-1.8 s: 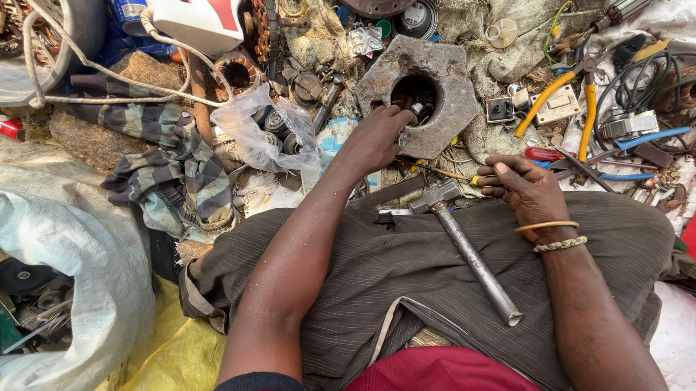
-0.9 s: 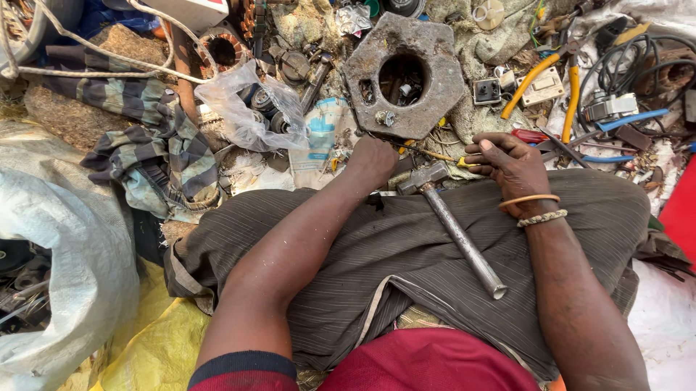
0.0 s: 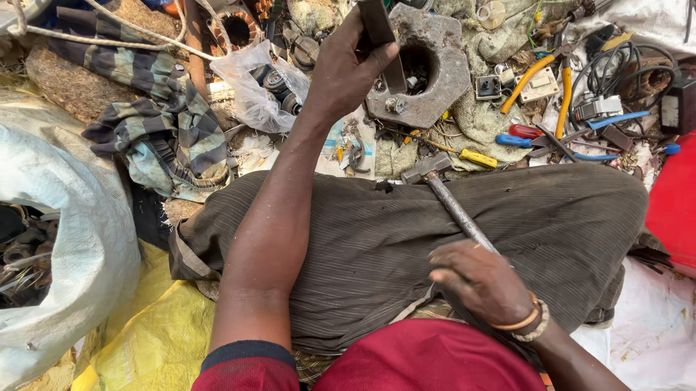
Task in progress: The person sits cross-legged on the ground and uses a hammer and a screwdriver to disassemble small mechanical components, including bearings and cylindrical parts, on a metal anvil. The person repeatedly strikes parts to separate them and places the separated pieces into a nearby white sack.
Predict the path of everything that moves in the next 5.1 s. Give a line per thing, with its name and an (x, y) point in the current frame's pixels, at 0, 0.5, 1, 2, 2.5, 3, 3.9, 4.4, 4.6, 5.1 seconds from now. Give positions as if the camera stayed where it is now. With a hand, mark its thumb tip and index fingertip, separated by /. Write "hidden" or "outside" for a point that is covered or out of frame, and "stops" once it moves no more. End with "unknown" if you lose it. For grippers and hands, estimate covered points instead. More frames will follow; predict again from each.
steel hammer with metal handle: (454, 206) (446, 204) (447, 203) (645, 196) (643, 216) (620, 92) (495, 121) (493, 103) (630, 74) (619, 167)
flat steel chisel bar: (383, 43) (395, 64) (397, 63) (409, 73) (404, 74) (401, 76) (405, 84) (405, 79) (401, 82) (395, 81)
left hand: (397, 54)/(386, 35) (411, 73)/(402, 61) (415, 74)/(412, 55) (424, 85)/(424, 67) (417, 85)/(416, 72) (416, 89)/(413, 73) (414, 90)/(411, 78) (414, 93)/(410, 76) (415, 94)/(409, 83) (412, 92)/(403, 80)
right hand: (433, 278)/(436, 263) (458, 245)/(475, 223) (462, 241)/(474, 216) outside/(650, 186) (590, 164)/(588, 149) (556, 133)/(556, 133) (496, 123)/(510, 137) (482, 130)/(510, 141) (555, 134)/(561, 151) (536, 115)/(538, 132)

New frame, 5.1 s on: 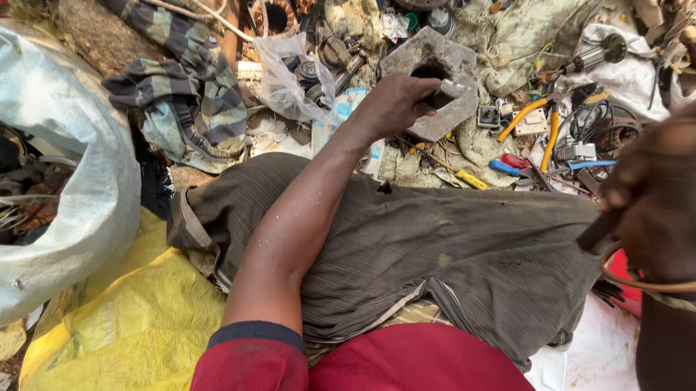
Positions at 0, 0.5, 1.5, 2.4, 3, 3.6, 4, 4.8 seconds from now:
steel hammer with metal handle: (642, 195) (625, 124) (437, 228) (436, 229) (436, 229) (436, 229) (436, 229) (431, 230)
flat steel chisel bar: (435, 99) (432, 99) hidden (366, 109) hidden hidden hidden (446, 82)
small metal component: hidden hidden hidden (481, 136) (432, 114) (422, 120) (417, 114) hidden
left hand: (437, 114)/(432, 101) (435, 116)/(436, 101) (402, 111)/(413, 105) (479, 131)/(475, 132) (384, 86)/(371, 86) (362, 102)/(357, 92) (366, 96)/(363, 95) (462, 75)/(450, 62)
right hand: (575, 144)/(568, 160) (587, 143)/(573, 172) (427, 220)/(445, 214) (478, 146)/(479, 135) (431, 126)/(437, 109) (414, 125)/(423, 107) (439, 165)/(447, 151) (429, 263)/(437, 232)

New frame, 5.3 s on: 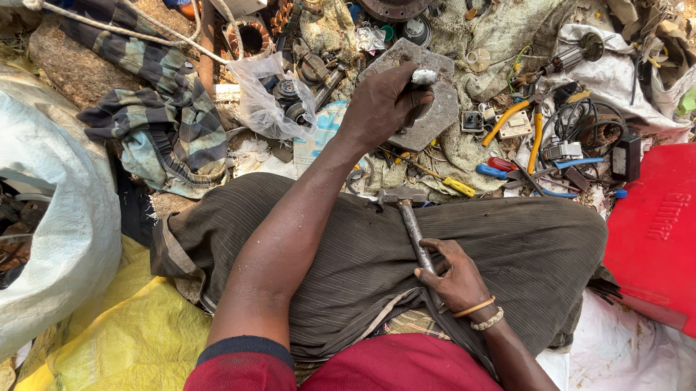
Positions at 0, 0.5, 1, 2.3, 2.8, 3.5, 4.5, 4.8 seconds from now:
steel hammer with metal handle: (418, 241) (419, 231) (499, 195) (507, 183) (433, 248) (417, 240) (424, 226) (424, 226)
flat steel chisel bar: (413, 104) (432, 105) (430, 111) (382, 78) (350, 145) (328, 143) stops
left hand: (438, 94)/(425, 81) (438, 117)/(443, 92) (435, 123)/(437, 105) (393, 82)/(386, 75) (347, 128)/(342, 124) (325, 15)/outside (441, 170)/(442, 146) (432, 155)/(432, 145)
right hand: (416, 274)/(420, 242) (422, 242)/(417, 224) (478, 223)/(508, 188) (496, 210)/(503, 178) (424, 227)/(442, 230) (389, 179)/(394, 176) (438, 146)/(432, 141) (437, 154)/(433, 146)

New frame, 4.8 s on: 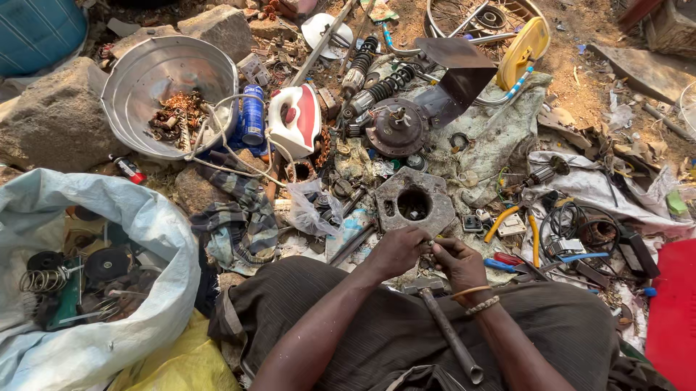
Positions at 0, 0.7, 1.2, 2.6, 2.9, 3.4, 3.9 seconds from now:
steel hammer with metal handle: (443, 323) (443, 323) (443, 323) (446, 288) (424, 247) (426, 242) (442, 252)
small metal component: (428, 247) (366, 176) (327, 168) (402, 223) stops
left hand: (428, 245)/(428, 238) (371, 178)/(362, 172) (333, 162)/(328, 158) (399, 227)/(395, 221) stops
right hand: (436, 247)/(434, 242) (411, 291)/(410, 288) (309, 152)/(310, 130) (438, 296)/(448, 267) (417, 255)/(433, 226) (419, 249)/(426, 218) (440, 262)/(453, 237)

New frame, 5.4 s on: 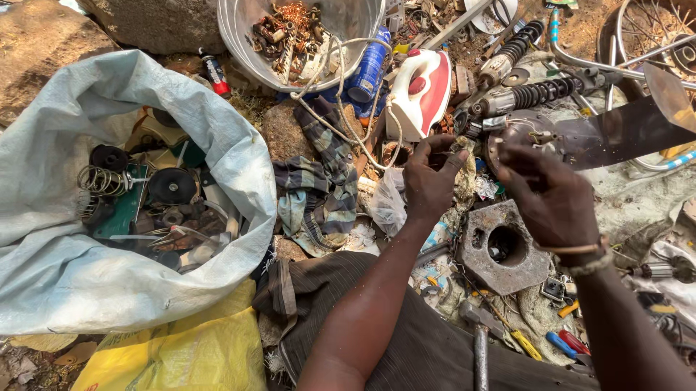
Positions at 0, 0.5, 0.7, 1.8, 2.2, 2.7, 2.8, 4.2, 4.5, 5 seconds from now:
steel hammer with metal handle: (481, 353) (481, 353) (481, 353) (481, 353) (481, 353) (481, 353) (481, 353) (481, 353) (481, 353) (503, 372)
round black component with blue tab: hidden hidden (418, 201) (418, 201) (418, 201) (418, 201) (418, 201) (504, 218) (503, 237) (494, 262)
left hand: (464, 154)/(453, 140) (544, 253)/(545, 213) (550, 256)/(548, 202) (435, 157)/(433, 154) (439, 159)/(434, 153) (412, 140)/(409, 134) (411, 139)/(408, 133) (509, 237)/(492, 200) (519, 264)/(503, 216) (480, 271)/(494, 246)
right hand: (499, 173)/(506, 152) (565, 273)/(533, 264) (538, 271)/(526, 267) (606, 362)/(601, 352) (491, 378)/(490, 353) (503, 340)/(505, 324) (501, 338)/(503, 322) (513, 342)/(517, 324) outside (500, 377)/(487, 363)

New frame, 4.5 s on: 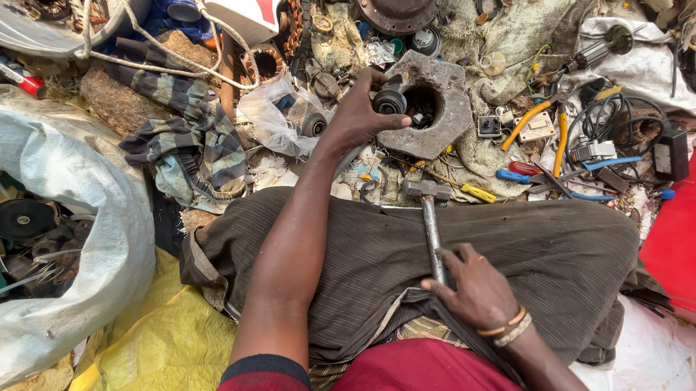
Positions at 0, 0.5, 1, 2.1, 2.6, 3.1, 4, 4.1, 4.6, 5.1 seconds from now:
steel hammer with metal handle: (432, 234) (442, 229) (442, 225) (481, 132) (507, 139) (488, 133) (501, 142) (444, 157) (453, 154) (451, 159)
round black component with blue tab: (388, 102) (405, 131) (408, 128) (407, 124) (409, 129) (404, 126) (407, 130) (407, 134) (412, 129) (405, 129)
left hand: (411, 122)/(386, 78) (397, 147)/(400, 115) (403, 147)/(403, 118) (403, 147)/(402, 117) (402, 145)/(400, 116) (402, 148)/(399, 119) (401, 152)/(399, 126) (402, 152)/(401, 127) (404, 155)/(401, 129) (403, 147)/(401, 121)
right hand: (426, 283)/(441, 250) (441, 235)/(432, 228) (432, 219)/(427, 216) (468, 170)/(499, 132) (482, 164)/(517, 124) (466, 149)/(494, 116) (463, 155)/(476, 152) (444, 157)/(451, 161) (442, 164)/(455, 163) (441, 176)/(456, 177)

